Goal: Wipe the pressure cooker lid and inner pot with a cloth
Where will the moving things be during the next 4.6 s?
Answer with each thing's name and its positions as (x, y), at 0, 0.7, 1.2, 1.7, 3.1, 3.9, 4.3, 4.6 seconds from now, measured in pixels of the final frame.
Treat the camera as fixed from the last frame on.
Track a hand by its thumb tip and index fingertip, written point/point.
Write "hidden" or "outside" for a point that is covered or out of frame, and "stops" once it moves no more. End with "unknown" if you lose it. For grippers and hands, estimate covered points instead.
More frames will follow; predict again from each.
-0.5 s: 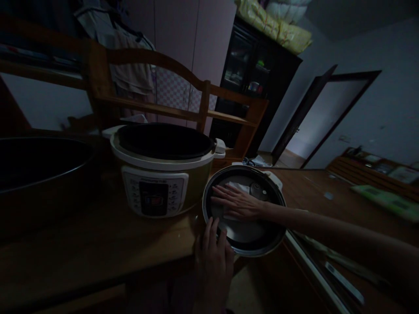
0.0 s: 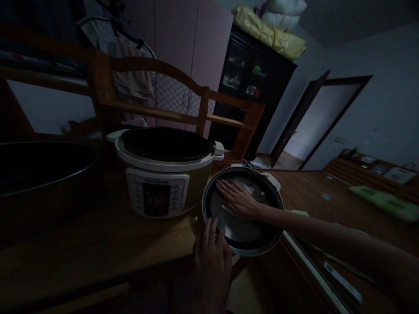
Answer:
small white cloth: (240, 192) (242, 188) (241, 198) (249, 198) (246, 207) (243, 208) (245, 204) (236, 200)
right hand: (225, 203)/(218, 186) (225, 190)/(226, 173) (225, 217)/(216, 200) (233, 217)/(225, 197) (247, 228)/(237, 213) (242, 227)/(234, 217) (242, 218)/(235, 207) (235, 218)/(227, 205)

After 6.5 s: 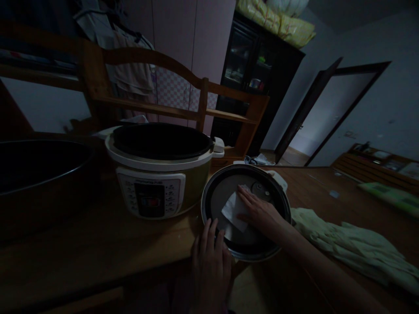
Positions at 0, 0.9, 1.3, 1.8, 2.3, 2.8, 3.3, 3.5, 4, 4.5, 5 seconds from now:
right hand: (241, 215)/(236, 192) (249, 211)/(244, 201) (249, 215)/(243, 200) (256, 209)/(242, 198) (250, 213)/(242, 199) (246, 209)/(239, 196) (244, 213)/(229, 209) (246, 210)/(228, 204) (252, 205)/(229, 204) (249, 214)/(231, 201) (244, 213)/(239, 196)

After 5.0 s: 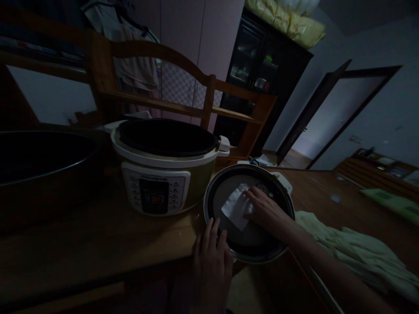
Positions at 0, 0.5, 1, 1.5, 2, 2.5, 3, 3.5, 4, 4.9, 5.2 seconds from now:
small white cloth: (238, 207) (241, 207) (239, 208) (243, 218) (237, 211) (251, 223) (246, 208) (238, 209) (244, 227) (245, 204) (242, 211)
right hand: (247, 214)/(242, 197) (252, 216)/(247, 200) (243, 212)/(236, 199) (249, 225)/(234, 210) (243, 222)/(225, 208) (257, 237)/(238, 225) (249, 222)/(240, 200) (239, 223)/(229, 207) (249, 236)/(236, 226) (248, 216)/(236, 201) (245, 224)/(231, 211)

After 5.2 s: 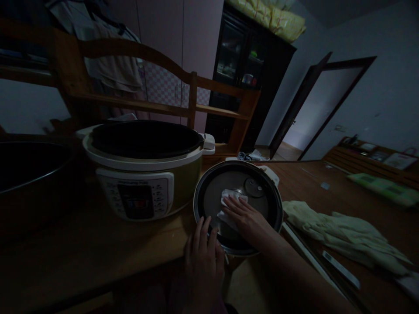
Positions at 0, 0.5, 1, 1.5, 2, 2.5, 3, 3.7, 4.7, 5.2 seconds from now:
small white cloth: (232, 207) (244, 206) (243, 201) (240, 200) (242, 209) (241, 208) (241, 208) (242, 208) (239, 202) hidden
right hand: (236, 219)/(221, 208) (240, 214)/(237, 198) (238, 212)/(235, 196) (237, 210)/(233, 195) (244, 217)/(237, 202) (243, 215)/(235, 201) (244, 216)/(235, 202) (244, 212)/(235, 201) (244, 211)/(232, 197) unknown

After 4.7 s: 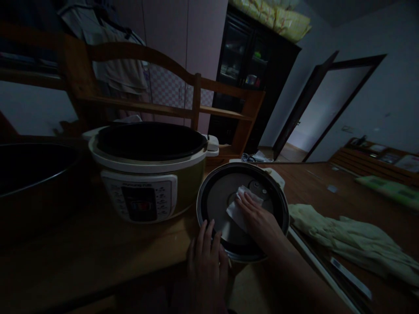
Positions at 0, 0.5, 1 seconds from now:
left hand: (217, 249)/(223, 232) (218, 246)/(221, 233) (230, 258)/(220, 234)

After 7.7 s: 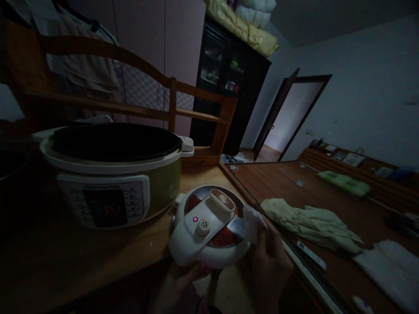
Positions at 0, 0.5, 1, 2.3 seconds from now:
right hand: (262, 230)/(264, 218) (257, 231)/(258, 220) (264, 227)/(262, 216) (239, 231)/(235, 217)

